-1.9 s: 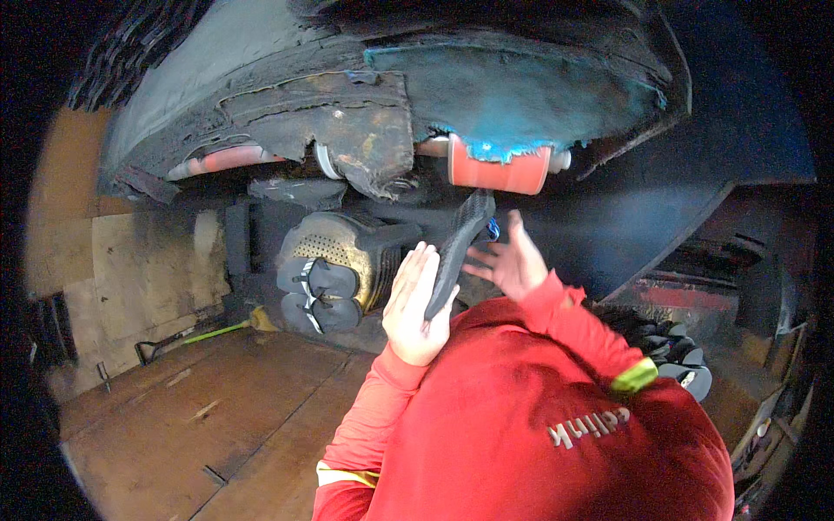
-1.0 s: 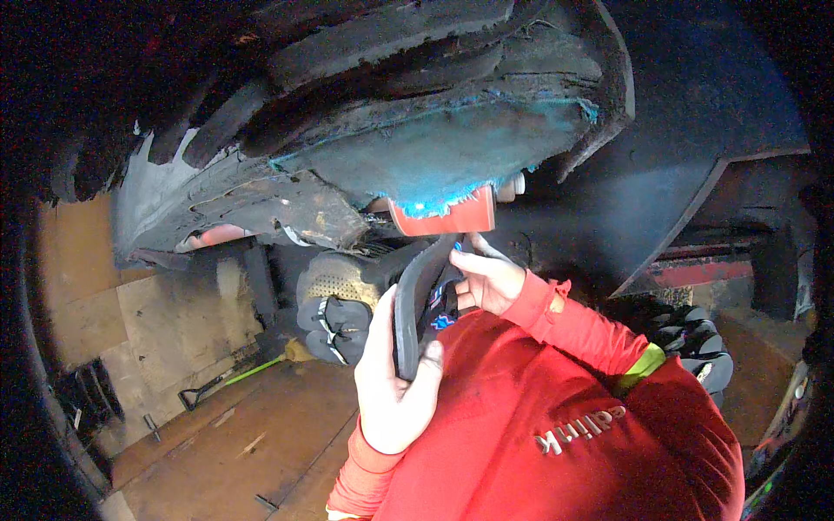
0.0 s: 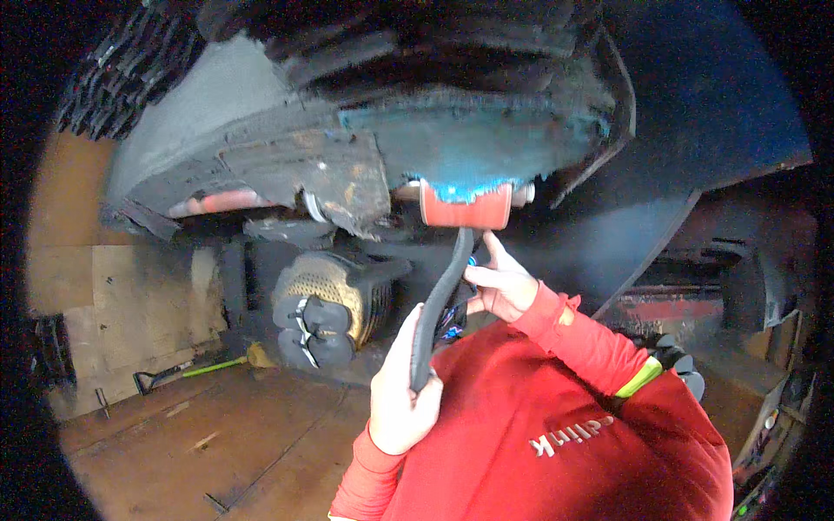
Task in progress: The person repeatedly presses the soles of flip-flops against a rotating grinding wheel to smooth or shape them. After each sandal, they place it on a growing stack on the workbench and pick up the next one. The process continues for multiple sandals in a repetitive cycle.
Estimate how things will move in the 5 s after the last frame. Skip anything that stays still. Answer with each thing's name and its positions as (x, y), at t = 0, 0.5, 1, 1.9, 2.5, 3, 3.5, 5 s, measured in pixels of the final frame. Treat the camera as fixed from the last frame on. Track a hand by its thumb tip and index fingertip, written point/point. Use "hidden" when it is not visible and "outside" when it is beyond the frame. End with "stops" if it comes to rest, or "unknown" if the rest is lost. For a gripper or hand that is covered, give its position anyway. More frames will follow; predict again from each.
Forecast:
black flip-flop with blue patterned strap: (440, 302) (456, 258) (462, 256) (456, 248) (458, 252) (460, 253) (421, 264) (436, 267)
left hand: (426, 375)/(416, 317) (468, 264)/(453, 243) (477, 258)/(456, 239) (472, 244)/(454, 239) (472, 248)/(456, 241) (470, 261)/(454, 240) (427, 275)/(414, 256) (444, 285)/(430, 260)
right hand: (469, 271)/(472, 227) (451, 328)/(455, 250) (461, 307)/(456, 252) (448, 307)/(446, 266) (462, 285)/(454, 259) (474, 270)/(454, 258) (462, 240)/(451, 226) (466, 246)/(451, 238)

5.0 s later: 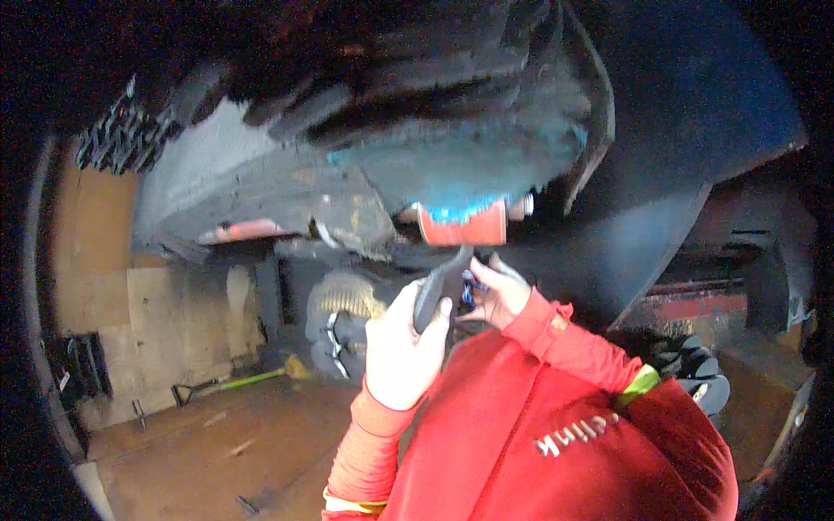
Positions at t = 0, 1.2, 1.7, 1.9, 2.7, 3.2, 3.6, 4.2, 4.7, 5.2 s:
black flip-flop with blue patterned strap: (443, 284) (458, 338) (461, 312) (461, 316) (458, 278) (461, 332) (469, 281) (469, 269) (469, 317) (466, 269)
left hand: (446, 303)/(433, 279) (444, 400)/(430, 366) (450, 358)/(438, 324) (445, 370)/(434, 338) (467, 273)/(450, 264) (471, 273)/(466, 260) (480, 295)/(464, 254) (480, 256)/(461, 251) (487, 251)/(478, 244) (475, 276)/(453, 251)
right hand: (474, 261)/(462, 253) (480, 287)/(475, 252) (481, 269)/(475, 243) (481, 275)/(480, 243) (455, 338)/(452, 273) (464, 322)/(452, 265) (470, 322)/(473, 261) (463, 327)/(463, 274) (468, 294)/(459, 252) (469, 323)/(467, 276)

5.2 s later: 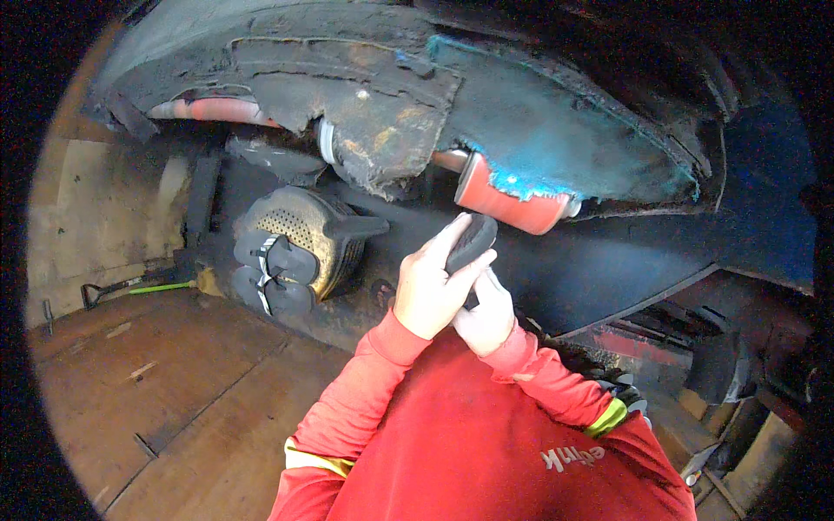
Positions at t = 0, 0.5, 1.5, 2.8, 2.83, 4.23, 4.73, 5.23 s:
black flip-flop with white-marked strap: (272, 292) (272, 292) (272, 292) (272, 292) (273, 292) (307, 292) (386, 306) (485, 255)
left hand: (484, 257)/(463, 220) (478, 256)/(467, 220) (227, 300)/(254, 278) (249, 296)/(261, 292) (245, 294)/(258, 289) (266, 276)/(261, 271) (350, 304)/(348, 291) (475, 261)/(461, 246)
right hand: (446, 301)/(462, 250) (456, 287)/(473, 237) unknown

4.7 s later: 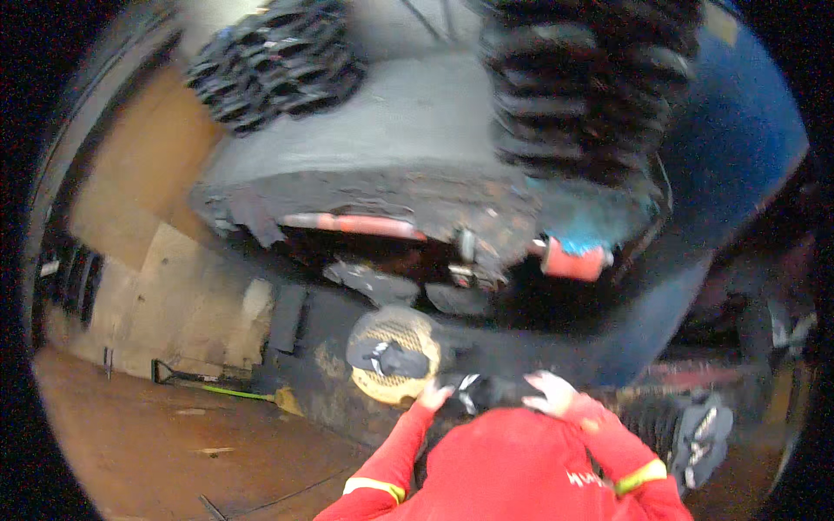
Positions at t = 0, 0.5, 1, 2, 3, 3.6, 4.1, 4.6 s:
black flip-flop with white-marked strap: (480, 393) (581, 306) (606, 274) (594, 262) (602, 244) (626, 236) (591, 282) (584, 278)
left hand: (451, 389)/(447, 381) (554, 313)/(542, 309) (563, 291)/(548, 295) (562, 297)/(548, 292) (553, 296)/(544, 275) (555, 332)/(550, 292) (518, 391)/(510, 356) (561, 314)/(549, 283)
right hand: (525, 404)/(530, 376) (538, 346)/(547, 318) (535, 335)/(547, 300) (539, 327)/(549, 297) (550, 296)/(540, 287) (552, 309)/(542, 288) (550, 325)/(545, 295) (544, 341)/(545, 289)

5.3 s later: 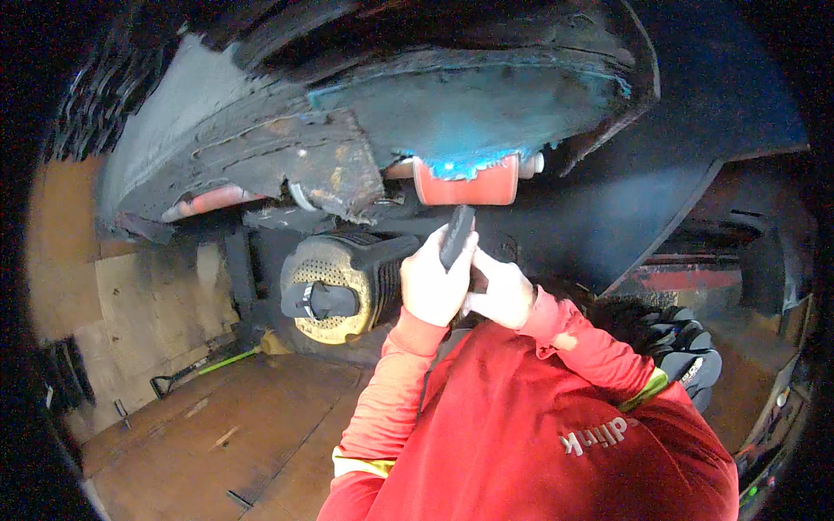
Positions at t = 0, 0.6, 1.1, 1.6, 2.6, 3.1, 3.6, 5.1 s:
black flip-flop with white-marked strap: (457, 238) (467, 238) (463, 232) (452, 248) (426, 285) (437, 286) (451, 277) (482, 282)
left hand: (470, 241)/(456, 227) (482, 245)/(467, 222) (481, 229)/(469, 217) (447, 264)/(433, 238) (426, 323)/(411, 293) (432, 337)/(418, 305) (478, 287)/(449, 222) (485, 304)/(461, 233)
right hand: (455, 301)/(456, 245) (477, 271)/(468, 232) (471, 269)/(466, 231) (499, 240)/(495, 227) (463, 252)/(476, 228) (469, 241)/(474, 221) (461, 265)/(474, 210) (482, 276)/(480, 218)

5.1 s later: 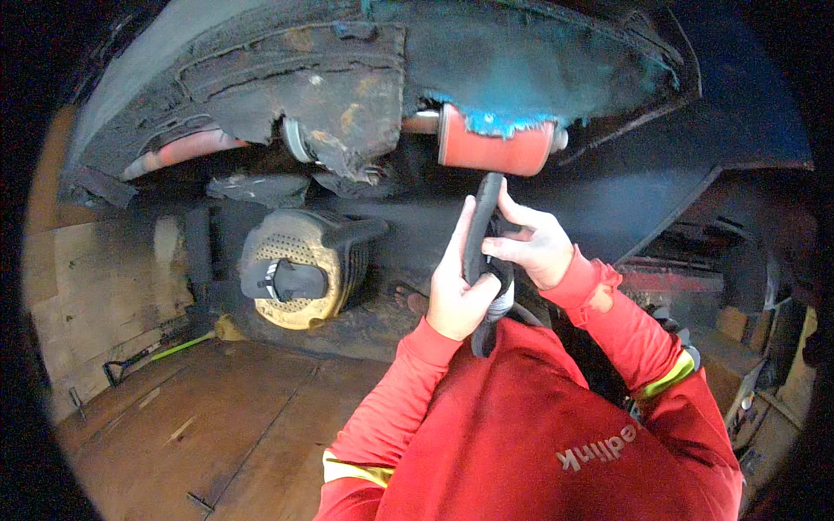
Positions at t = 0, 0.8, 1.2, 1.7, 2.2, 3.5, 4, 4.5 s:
black flip-flop with white-marked strap: (485, 254) (457, 212) (468, 215) (451, 281) (628, 447) hidden hidden hidden
black flip-flop with white-marked strap: (284, 280) (284, 280) (284, 280) (284, 280) (284, 280) (301, 262) (425, 230) (449, 197)
left hand: (488, 277)/(467, 199) (481, 209)/(452, 220) (478, 223)/(463, 204) (426, 298)/(408, 253) (153, 371)/(133, 189) (271, 259)/(264, 267) (429, 232)/(421, 218) (473, 177)/(456, 184)
right hand: (487, 247)/(484, 188) (441, 283)/(450, 219) (457, 276)/(464, 210) (498, 314)/(510, 258) unknown

